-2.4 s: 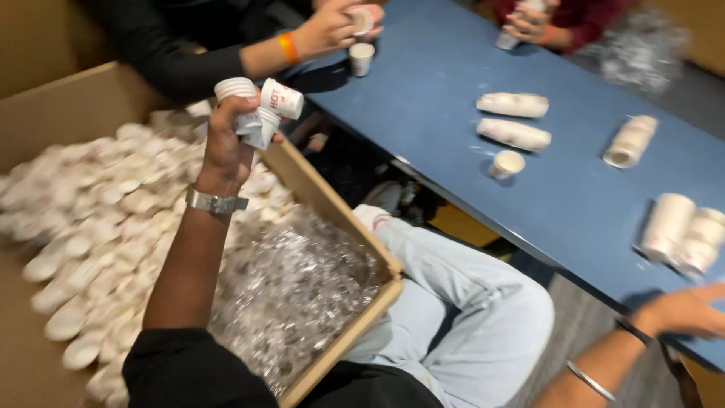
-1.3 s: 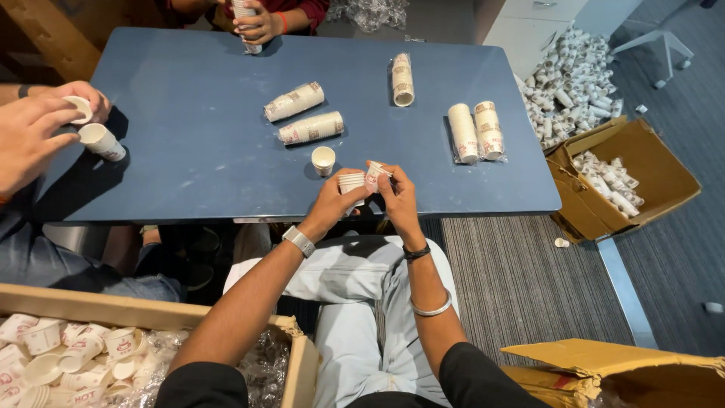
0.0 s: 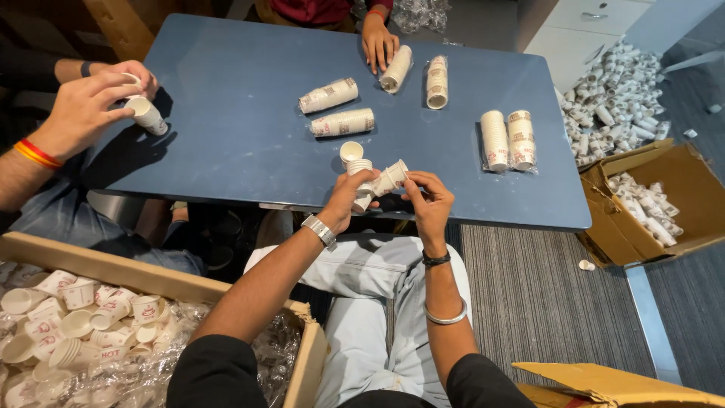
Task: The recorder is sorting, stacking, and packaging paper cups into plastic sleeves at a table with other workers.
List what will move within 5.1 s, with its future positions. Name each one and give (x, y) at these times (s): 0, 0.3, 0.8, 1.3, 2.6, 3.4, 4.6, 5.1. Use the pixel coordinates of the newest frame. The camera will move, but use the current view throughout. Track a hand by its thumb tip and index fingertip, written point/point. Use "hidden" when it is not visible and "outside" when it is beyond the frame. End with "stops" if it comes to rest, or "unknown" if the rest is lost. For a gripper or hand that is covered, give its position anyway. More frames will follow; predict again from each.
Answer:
bunch of white paper cups: (367, 181) (365, 184) (374, 187) (372, 188) (376, 190) (380, 199) stops
white paper cup: hidden (393, 167) (441, 160) (421, 154) (420, 170) (427, 182) stops
left hand: (374, 172)/(378, 174) (376, 170)/(382, 174) (387, 181)/(389, 168) (384, 179)/(389, 170) (391, 188)/(389, 185) (392, 185)/(390, 202) stops
right hand: (409, 181)/(407, 173) (399, 179)/(399, 173) (444, 173)/(445, 167) (409, 179)/(413, 167) (423, 172)/(422, 164) (398, 199)/(398, 196) (417, 179)/(423, 156) (396, 191)/(400, 183)

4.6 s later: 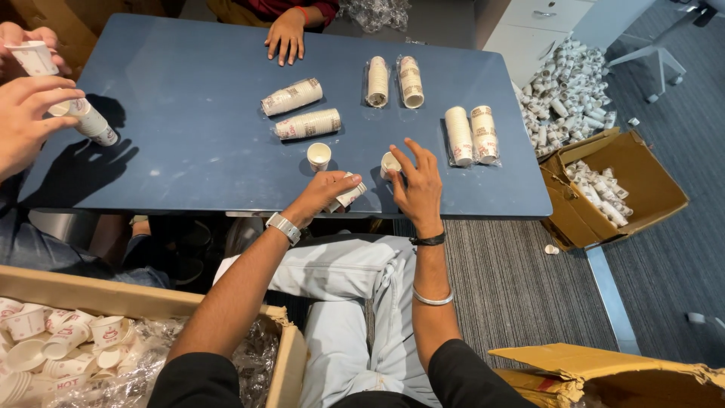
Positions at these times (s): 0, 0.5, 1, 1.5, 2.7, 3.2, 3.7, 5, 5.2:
left hand: (358, 176)/(355, 194) (358, 178)/(357, 193) (356, 177)/(359, 188) (352, 175)/(357, 179) (363, 199)/(361, 197) (359, 194)/(356, 197) (358, 196)/(358, 196) (361, 203)/(360, 160) (357, 184)/(359, 183)
right hand: (387, 171)/(392, 148) (367, 184)/(371, 175) (397, 162)/(401, 162) (403, 175)/(403, 172) (401, 162)/(401, 166) (402, 167)/(404, 168) (372, 187)/(372, 181) (358, 192)/(356, 192) (360, 186)/(358, 185)

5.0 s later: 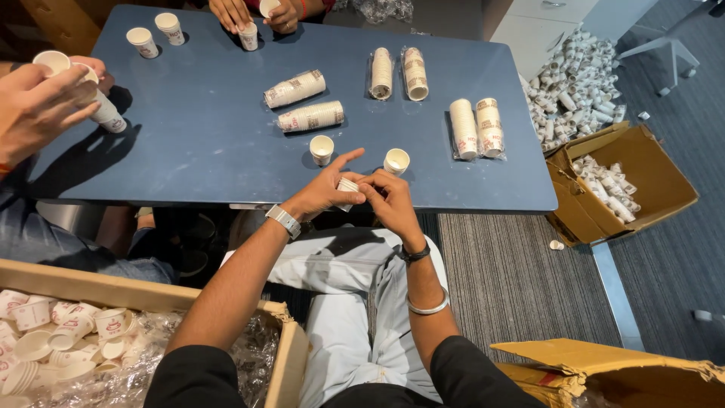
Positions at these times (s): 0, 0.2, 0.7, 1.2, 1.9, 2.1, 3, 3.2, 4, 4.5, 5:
bunch of white paper cups: (348, 189) (349, 178) (350, 180) (351, 178) (343, 173) (343, 173) hidden hidden hidden hidden hidden
short stack of white paper cups: (322, 150) (322, 150) (322, 150) (322, 150) (322, 150) (322, 150) (322, 150) (322, 150) (322, 150) (347, 162) (352, 167)
white paper cup: hidden hidden hidden hidden hidden hidden (408, 141) (408, 147) (401, 157) hidden hidden
left hand: (365, 196)/(364, 153) (361, 177)/(362, 176) (360, 176)/(362, 180) (359, 173)/(365, 176) (355, 171)/(359, 169) (355, 171)/(359, 169) (357, 175)/(359, 161) (352, 170)/(353, 161) (334, 160)/(303, 130) (351, 171)/(342, 158) (363, 173)/(358, 165)
right hand: (361, 185)/(360, 185) (364, 179)/(362, 178) (407, 156)/(407, 152) (387, 169)/(387, 164) (412, 160)/(410, 152) (407, 168)/(404, 162) (417, 154)/(416, 147) (417, 160)/(413, 151) (387, 166)/(393, 144) (366, 173)/(369, 161) (380, 172)/(380, 167)

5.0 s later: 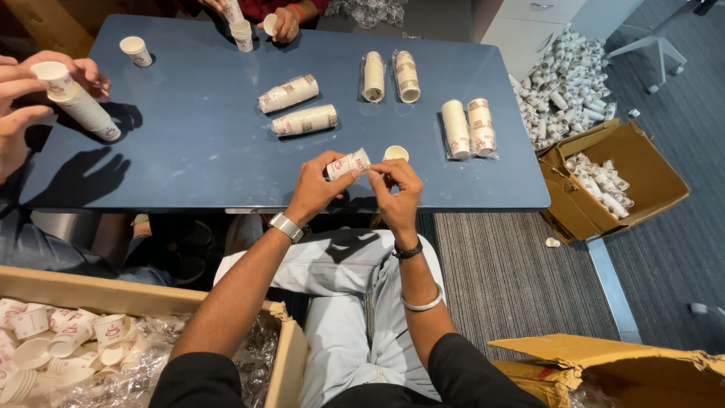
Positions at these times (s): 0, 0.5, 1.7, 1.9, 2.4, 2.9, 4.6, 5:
left hand: (357, 172)/(351, 165) (353, 169)/(346, 164) (358, 178)/(358, 170) (356, 177)/(354, 169) (352, 175)/(352, 167) (349, 170)/(353, 163) outside outside
right hand: (373, 171)/(372, 166) (413, 161)/(405, 152) (372, 173)/(375, 172) (404, 155)/(404, 150) (404, 164)/(394, 156) (362, 177)/(364, 172) unknown

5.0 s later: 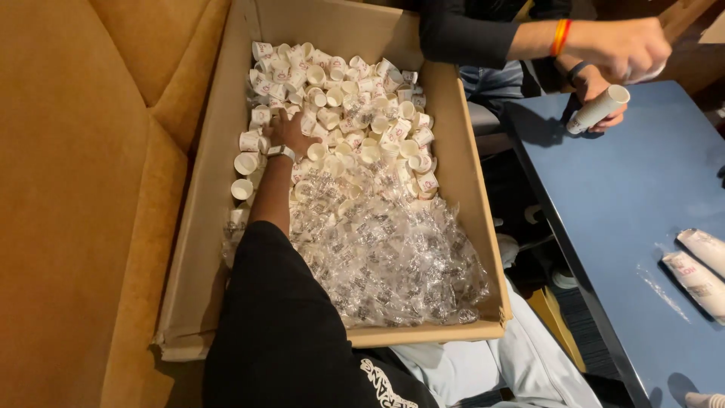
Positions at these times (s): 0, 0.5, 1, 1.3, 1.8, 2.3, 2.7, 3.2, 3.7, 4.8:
bunch of white paper cups: hidden hidden (324, 92) (449, 120) outside (667, 370) (667, 374) (704, 396) (707, 392) (695, 384)
left hand: (317, 142)/(298, 112) (335, 135)/(318, 112) (341, 96)/(331, 90) (466, 116)/(466, 113) outside/(705, 386) outside/(702, 375) (719, 372)/(703, 379) outside/(716, 387) outside outside

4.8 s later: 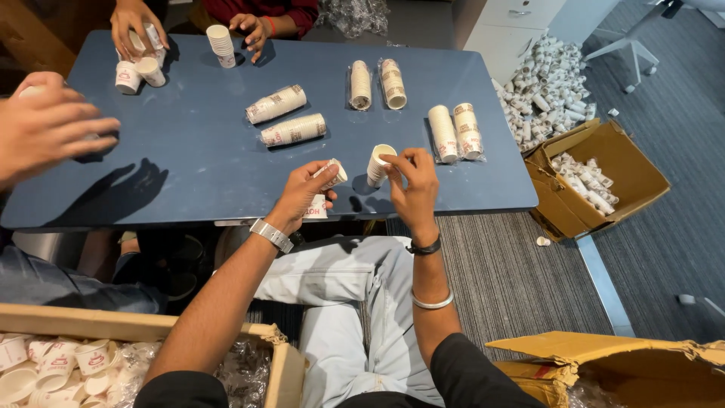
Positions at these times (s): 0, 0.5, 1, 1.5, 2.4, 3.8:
bunch of white paper cups: (324, 187) (328, 191) (328, 191) (328, 191) (316, 207) hidden
white paper cup: hidden (350, 170) (384, 153) (384, 154) hidden hidden
left hand: (334, 167)/(338, 166) (340, 171)/(344, 169) (340, 171)/(346, 170) (339, 169)/(346, 169) (317, 159)/(334, 161) (312, 156)/(317, 158)
right hand: (383, 168)/(380, 157) (363, 172)/(367, 171) (393, 159)/(392, 156) (360, 177)/(363, 167) (392, 162)/(389, 150) (406, 150)/(403, 142)

